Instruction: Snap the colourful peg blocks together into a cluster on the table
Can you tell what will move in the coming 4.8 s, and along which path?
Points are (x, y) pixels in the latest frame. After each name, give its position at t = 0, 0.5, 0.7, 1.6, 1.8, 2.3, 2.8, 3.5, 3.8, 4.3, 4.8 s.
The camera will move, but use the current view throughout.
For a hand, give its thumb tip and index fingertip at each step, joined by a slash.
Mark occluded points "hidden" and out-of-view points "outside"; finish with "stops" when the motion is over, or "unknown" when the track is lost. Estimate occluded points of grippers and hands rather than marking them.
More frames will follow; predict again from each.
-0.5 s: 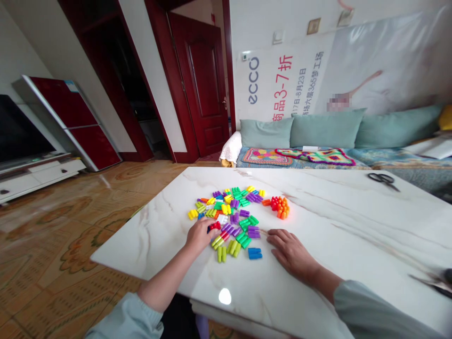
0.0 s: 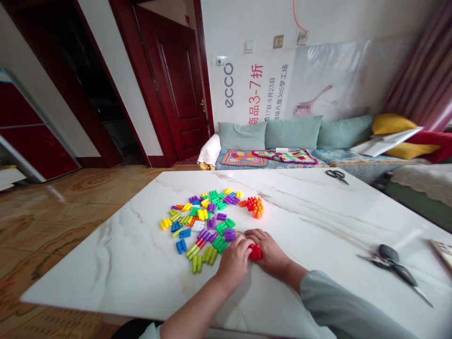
red peg block: (255, 251) (241, 227) (243, 225) (251, 235) (250, 235) (257, 240) (290, 278) (268, 249) stops
left hand: (250, 248)/(257, 247) (237, 224)/(241, 223) (238, 220)/(241, 219) (254, 275)/(262, 274) (247, 287)/(252, 266) (246, 280)/(250, 261) (245, 277)/(248, 259) (244, 279)/(246, 260) (244, 279)/(246, 260) (244, 281)/(246, 261) (246, 290)/(249, 262)
right hand: (248, 252)/(243, 243) (256, 246)/(245, 238) (259, 245)/(248, 235) (256, 240)/(249, 225) (255, 239)/(247, 233) (258, 246)/(257, 239) (294, 286)/(290, 273) (307, 331)/(296, 310) (361, 318)/(346, 299) (288, 258)/(284, 255) (249, 274)/(238, 268)

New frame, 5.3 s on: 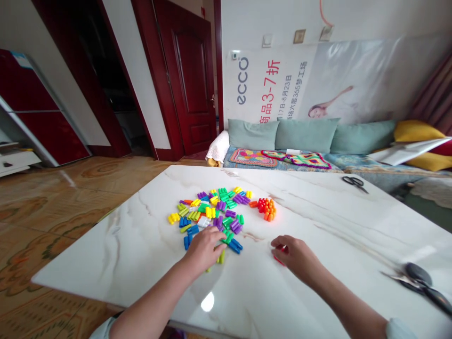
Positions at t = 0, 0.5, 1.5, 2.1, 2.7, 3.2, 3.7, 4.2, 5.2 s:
red peg block: (280, 254) (277, 253) (254, 224) stops
orange peg block: hidden hidden hidden hidden hidden (214, 220) (217, 218) (214, 222) (227, 224)
green peg block: hidden hidden hidden hidden (231, 222) (231, 222) (231, 222) (231, 222) (267, 239)
yellow peg block: hidden hidden hidden hidden (215, 220) (222, 225) (222, 224) (222, 228) hidden
left hand: (225, 244)/(229, 240) (233, 257)/(239, 244) (198, 225)/(207, 211) (199, 225)/(209, 209) (210, 226)/(214, 215) (212, 214)/(214, 213) (214, 217)/(221, 211) (213, 227)/(220, 215) (231, 222)/(231, 226)
right hand: (276, 251)/(272, 249) (278, 260)/(274, 250) (252, 257)/(245, 250) (249, 262)/(243, 261) (249, 268)/(243, 268) (250, 266)/(244, 266) (251, 265)/(244, 263) (249, 267)/(243, 267) (260, 243)/(261, 239)

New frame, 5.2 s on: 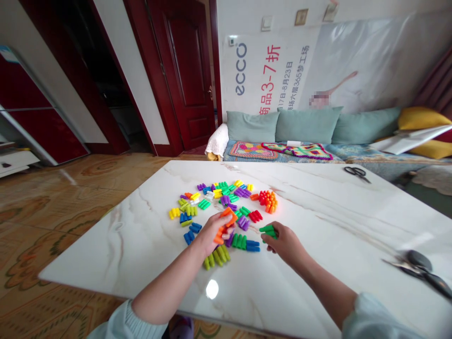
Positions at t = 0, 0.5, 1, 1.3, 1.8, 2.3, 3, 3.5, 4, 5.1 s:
orange peg block: (188, 195) (188, 195) (198, 199) (206, 202) (225, 209) (261, 239) (280, 231) (285, 216) (277, 199) (277, 199)
orange peg block: (220, 235) (227, 234) (223, 229) (223, 229) (223, 229) (223, 229) (220, 219) (260, 255) (249, 238) (248, 237)
green peg block: (268, 231) (243, 227) (247, 230) (247, 230) hidden hidden hidden hidden hidden hidden
left hand: (233, 216)/(232, 220) (230, 213)/(236, 215) (201, 199)/(206, 188) (191, 199)/(195, 192) (220, 206)/(220, 201) (247, 236)/(248, 233) (219, 223)/(223, 216) (263, 259)/(265, 249) (252, 241)/(251, 230) (252, 240)/(254, 237)
right hand: (262, 235)/(263, 231) (247, 250)/(241, 242) (249, 260)/(238, 253) (245, 274)/(236, 273) (255, 247)/(247, 231) (255, 240)/(251, 234) (280, 234)/(273, 232) (290, 218)/(283, 211) (291, 209)/(294, 201) (286, 202)/(284, 197)

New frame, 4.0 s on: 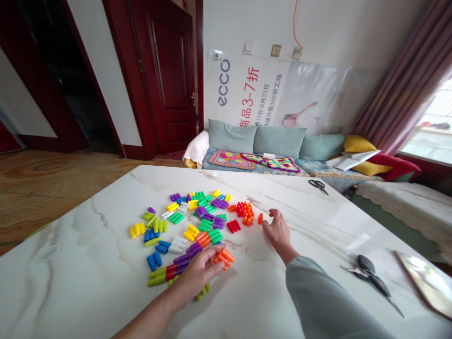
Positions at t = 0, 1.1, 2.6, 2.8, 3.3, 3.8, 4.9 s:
orange peg block: (225, 257) (223, 257) (256, 217) stops
orange peg block: (203, 239) (203, 239) (203, 239) (203, 239) (206, 242) (219, 248) (219, 246)
left hand: (227, 261)/(227, 246) (228, 260)/(230, 255) (226, 261)/(227, 247) (222, 255)/(227, 248) (202, 246)/(210, 238) (223, 254)/(219, 242) (223, 249)/(220, 242)
right hand: (266, 221)/(269, 212) (263, 214)/(260, 209) (263, 217)/(261, 219) (262, 216)/(262, 213) (219, 266)/(219, 262) (226, 253)/(228, 247) (223, 255)/(223, 253)

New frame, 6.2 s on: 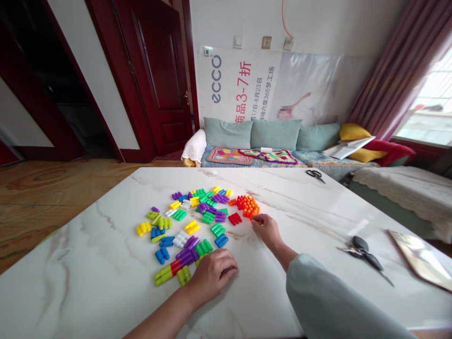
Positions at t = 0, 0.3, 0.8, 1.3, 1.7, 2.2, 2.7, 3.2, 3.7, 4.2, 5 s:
red peg block: (235, 218) (235, 218) (234, 219) (233, 227) (234, 229) (233, 228) (234, 226) (238, 226) stops
orange peg block: (232, 202) (232, 202) (232, 202) (232, 202) (232, 202) (232, 200) (216, 259) (224, 254) (229, 252) (272, 217) (259, 203)
left hand: (236, 269)/(238, 273) (229, 260)/(232, 263) (226, 257)/(228, 257) (222, 256)/(225, 251) (224, 214)/(228, 209) (231, 204)/(232, 199) (217, 263)/(221, 252) (220, 258)/(226, 248) (227, 253)/(225, 247) (258, 329)/(261, 279) (254, 314)/(264, 284)
right hand: (255, 222)/(253, 221) (253, 225)/(249, 222) (239, 235)/(231, 218) (240, 245)/(229, 232) (241, 245)/(230, 233) (241, 247)/(230, 234) (241, 243)/(232, 235) (227, 262)/(226, 257) (230, 257)/(227, 253) (271, 216)/(270, 215) (262, 199)/(259, 204)

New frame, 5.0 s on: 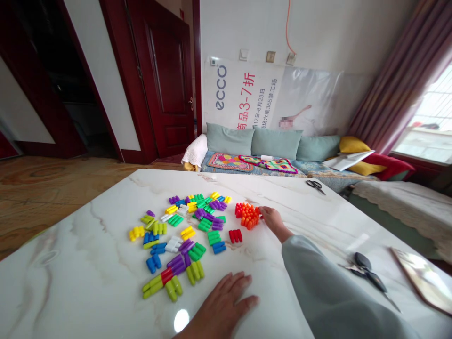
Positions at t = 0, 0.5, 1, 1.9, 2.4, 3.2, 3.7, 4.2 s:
red peg block: (235, 235) (235, 235) (235, 238) (228, 266) (228, 273) (227, 271) (228, 262) (223, 245)
left hand: (249, 336)/(261, 302) outside/(259, 302) outside/(254, 294) (225, 266)/(230, 251) (225, 272)/(232, 260) (230, 284)/(233, 260) (218, 270)/(230, 250) (153, 290)/(165, 269)
right hand: (261, 208)/(258, 213) (259, 221)/(255, 221) (237, 245)/(235, 236) (235, 263)/(229, 261) (232, 267)/(230, 267) (233, 266)/(229, 267) (233, 263)/(232, 262) (233, 253)/(228, 249)

